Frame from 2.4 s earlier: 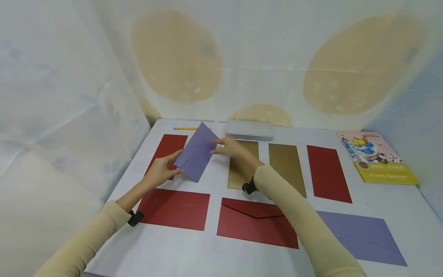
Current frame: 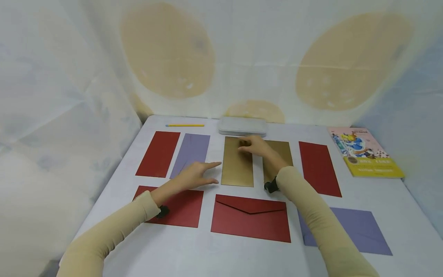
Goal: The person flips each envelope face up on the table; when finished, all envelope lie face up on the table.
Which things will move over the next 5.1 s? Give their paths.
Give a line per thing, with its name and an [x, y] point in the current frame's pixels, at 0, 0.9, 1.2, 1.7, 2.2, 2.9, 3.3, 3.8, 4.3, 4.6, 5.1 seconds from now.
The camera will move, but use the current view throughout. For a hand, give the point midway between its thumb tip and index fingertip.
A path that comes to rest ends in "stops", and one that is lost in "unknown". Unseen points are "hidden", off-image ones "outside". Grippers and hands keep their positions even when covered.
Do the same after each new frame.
gold envelope: [238, 162] [236, 163] [236, 163] [235, 161] [233, 162] [239, 157] [239, 157] [238, 155] [234, 156] [232, 154] [227, 155]
left hand: [220, 173] [230, 177] [228, 179] [226, 177] [221, 178] [227, 178] [230, 178] [233, 169] [232, 169] [227, 167] [216, 165]
right hand: [239, 144] [247, 143] [247, 143] [248, 143] [249, 140] [252, 129] [251, 128] [248, 127] [244, 126] [244, 126] [242, 148]

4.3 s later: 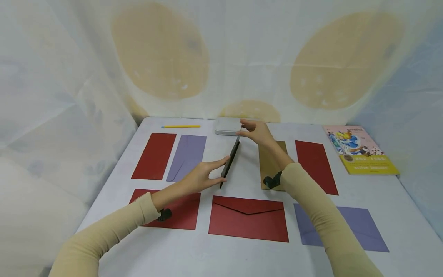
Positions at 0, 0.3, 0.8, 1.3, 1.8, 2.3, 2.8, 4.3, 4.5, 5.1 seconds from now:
left hand: [228, 169] [223, 168] [212, 166] [212, 173] [214, 179] [214, 179] [217, 176] [277, 182] [276, 182] [273, 179]
right hand: [239, 126] [240, 126] [239, 148] [238, 154] [238, 155] [238, 154] [239, 153] [283, 144] stops

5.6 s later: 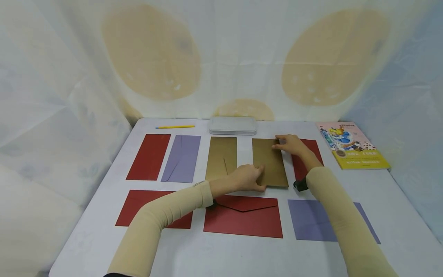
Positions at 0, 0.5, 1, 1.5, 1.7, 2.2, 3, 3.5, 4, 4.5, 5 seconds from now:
gold envelope: [269, 162] [269, 161] [266, 160] [265, 158] [267, 157] [271, 155] [266, 156] [262, 154] [260, 156] [261, 161] [265, 162]
left hand: [265, 177] [261, 176] [259, 174] [259, 178] [261, 177] [267, 176] [266, 167] [259, 165] [253, 165] [253, 172] [256, 176]
right hand: [274, 141] [275, 140] [277, 136] [277, 131] [277, 130] [279, 128] [273, 127] [272, 127] [271, 144] stops

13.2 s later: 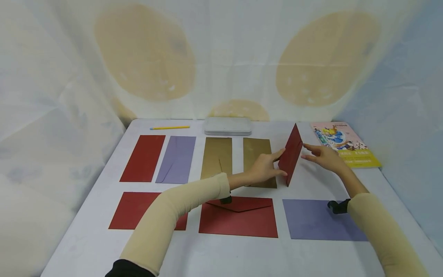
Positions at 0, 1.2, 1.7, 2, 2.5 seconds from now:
red envelope: [291, 155] [297, 164] [300, 166] stops
left hand: [287, 161] [288, 173] [289, 178] [290, 180] [294, 187]
right hand: [303, 150] [304, 159] [305, 159] [305, 159] [306, 167]

